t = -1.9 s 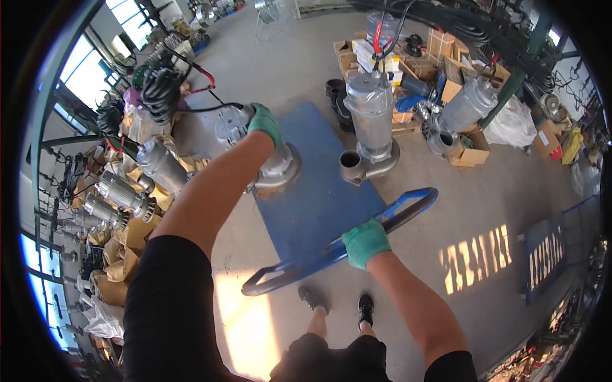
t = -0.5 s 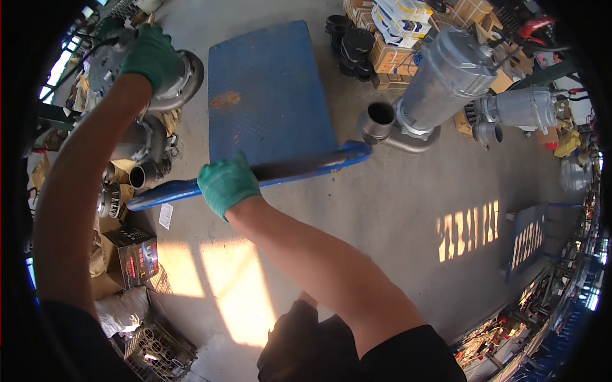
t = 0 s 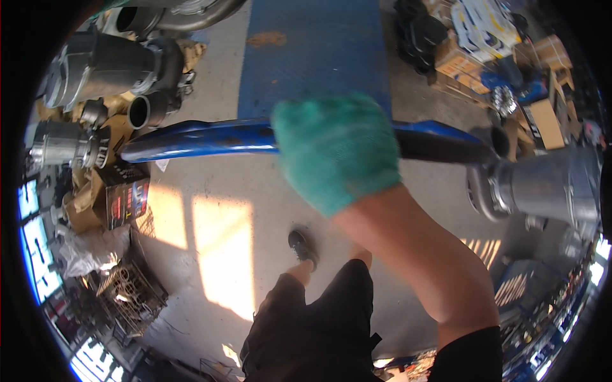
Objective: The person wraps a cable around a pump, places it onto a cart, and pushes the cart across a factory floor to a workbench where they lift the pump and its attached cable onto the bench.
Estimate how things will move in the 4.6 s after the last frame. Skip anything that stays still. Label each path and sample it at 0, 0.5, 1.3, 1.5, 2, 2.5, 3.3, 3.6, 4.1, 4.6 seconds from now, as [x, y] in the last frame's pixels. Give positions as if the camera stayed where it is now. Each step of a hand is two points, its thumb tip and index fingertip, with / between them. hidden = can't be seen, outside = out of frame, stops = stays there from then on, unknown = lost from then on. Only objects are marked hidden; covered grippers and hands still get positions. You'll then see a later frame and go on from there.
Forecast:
blue platform cart: [314, 67] [336, 26] outside outside outside outside outside outside hidden hidden
gray metal pump with cable: [156, 3] [171, 9] [152, 37] outside [163, 8] [137, 95] [116, 4] hidden hidden hidden
right hand: [303, 132]/[307, 129] [428, 98]/[429, 74] [450, 30]/[455, 21] [447, 28]/[463, 27] [439, 31]/[459, 34] outside outside outside outside outside

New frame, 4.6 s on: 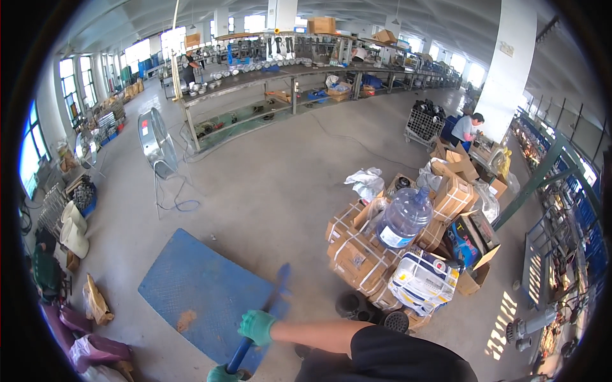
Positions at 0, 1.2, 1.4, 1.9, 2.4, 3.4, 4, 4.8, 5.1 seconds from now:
blue platform cart: [212, 301] [182, 292] [182, 290] [183, 271] [174, 241] [109, 225] [95, 205] [83, 188] [86, 177]
left hand: [242, 370]/[235, 369] [218, 321]/[212, 318] [219, 326]/[210, 322] [214, 325]/[208, 323] [194, 299]/[188, 302] [114, 257]/[112, 258] [79, 251]/[80, 250] [65, 218]/[66, 219] [68, 204]/[68, 204]
right hand: [257, 341]/[250, 332] outside [337, 366]/[339, 360] [254, 265]/[241, 252] [231, 226]/[229, 227] [150, 209]/[152, 209] [103, 215]/[107, 217] [81, 199]/[83, 199] [82, 187]/[85, 186]

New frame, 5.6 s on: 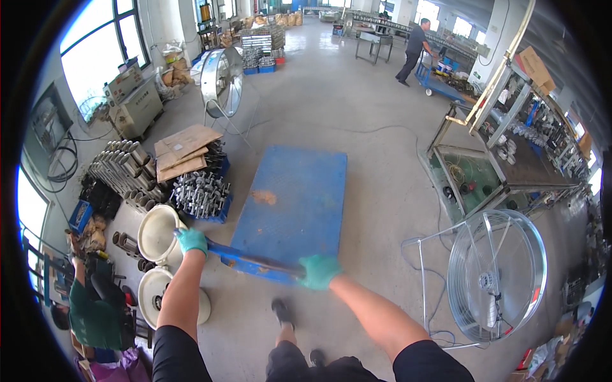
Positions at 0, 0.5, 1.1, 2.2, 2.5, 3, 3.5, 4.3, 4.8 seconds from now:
blue platform cart: [292, 210] [301, 133] [324, 89] [344, 55] [347, 50] [345, 45] [344, 41] [329, 33] [325, 31]
left hand: [200, 239]/[199, 238] [239, 160]/[239, 158] [275, 103]/[275, 105] [324, 63]/[320, 64] [331, 57]/[329, 57] [336, 51]/[334, 51] [335, 46]/[333, 45] [312, 36]/[311, 36] [304, 33]/[304, 33]
right hand: [302, 278]/[307, 266] [316, 170]/[324, 169] [334, 106]/[340, 106] [359, 65]/[360, 65] [365, 60]/[365, 60] [366, 54]/[366, 54] [362, 48]/[361, 48] [336, 36]/[337, 37] [319, 31]/[318, 32]

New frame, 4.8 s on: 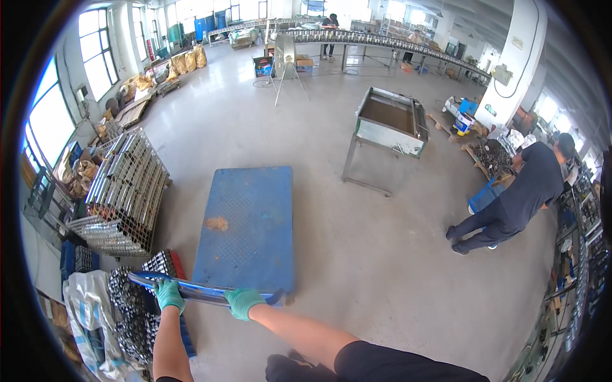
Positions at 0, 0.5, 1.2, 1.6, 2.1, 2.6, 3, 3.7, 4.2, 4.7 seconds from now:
blue platform cart: [247, 231] [224, 168] [233, 118] [238, 96] [261, 79] [294, 70] [322, 65] [358, 58] [376, 57] [391, 55]
left hand: [180, 297]/[178, 287] [166, 203]/[167, 198] [186, 131]/[187, 129] [205, 106]/[206, 106] [238, 91]/[239, 91] [268, 74]/[268, 75] [299, 68]/[299, 69] [343, 59]/[342, 60] [366, 58]/[365, 58] [373, 54]/[373, 54]
right hand: [235, 305]/[231, 300] [199, 217]/[200, 209] [199, 140]/[203, 137] [210, 112]/[214, 111] [244, 96]/[249, 96] [289, 84]/[293, 86] [324, 79]/[326, 80] [364, 66]/[365, 68] [387, 67]/[387, 69] [390, 59]/[392, 61]

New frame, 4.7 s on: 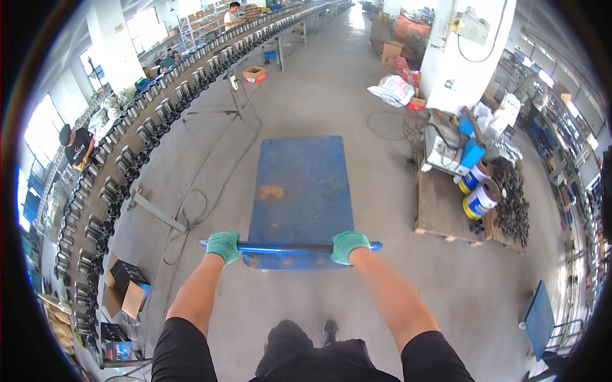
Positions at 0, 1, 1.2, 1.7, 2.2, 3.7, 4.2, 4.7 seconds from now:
blue platform cart: [301, 199] [308, 69] [310, 58] [314, 43] [324, 32] [334, 17] [337, 15] [339, 13]
left hand: [237, 246]/[235, 242] [266, 86]/[265, 87] [274, 73]/[273, 75] [294, 52]/[293, 53] [308, 39]/[306, 40] [325, 20]/[324, 21] [329, 17]/[328, 18] [333, 15]/[333, 15]
right hand: [336, 255]/[341, 249] [314, 82]/[316, 84] [316, 69]/[318, 71] [327, 51]/[329, 53] [335, 38]/[336, 40] [342, 21]/[343, 22] [344, 17]/[344, 19] [347, 16]/[348, 17]

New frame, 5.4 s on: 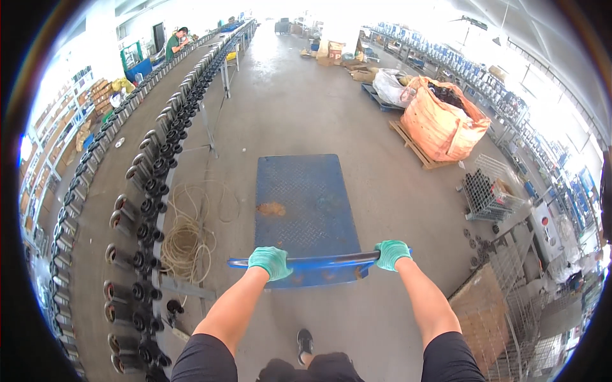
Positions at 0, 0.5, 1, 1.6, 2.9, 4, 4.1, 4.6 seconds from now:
blue platform cart: [306, 218] [288, 134] [295, 94] [306, 71] [308, 70] [291, 42] [288, 43] [285, 41]
left hand: [290, 269]/[281, 262] [297, 158]/[292, 158] [290, 107]/[286, 110] [284, 80]/[281, 80] [283, 60]/[282, 61] [280, 49]/[278, 49] stops
right hand: [380, 259]/[379, 256] [368, 161]/[367, 161] [349, 112]/[348, 113] [327, 81]/[328, 83] [297, 98]/[296, 102] [307, 48]/[308, 45] stops

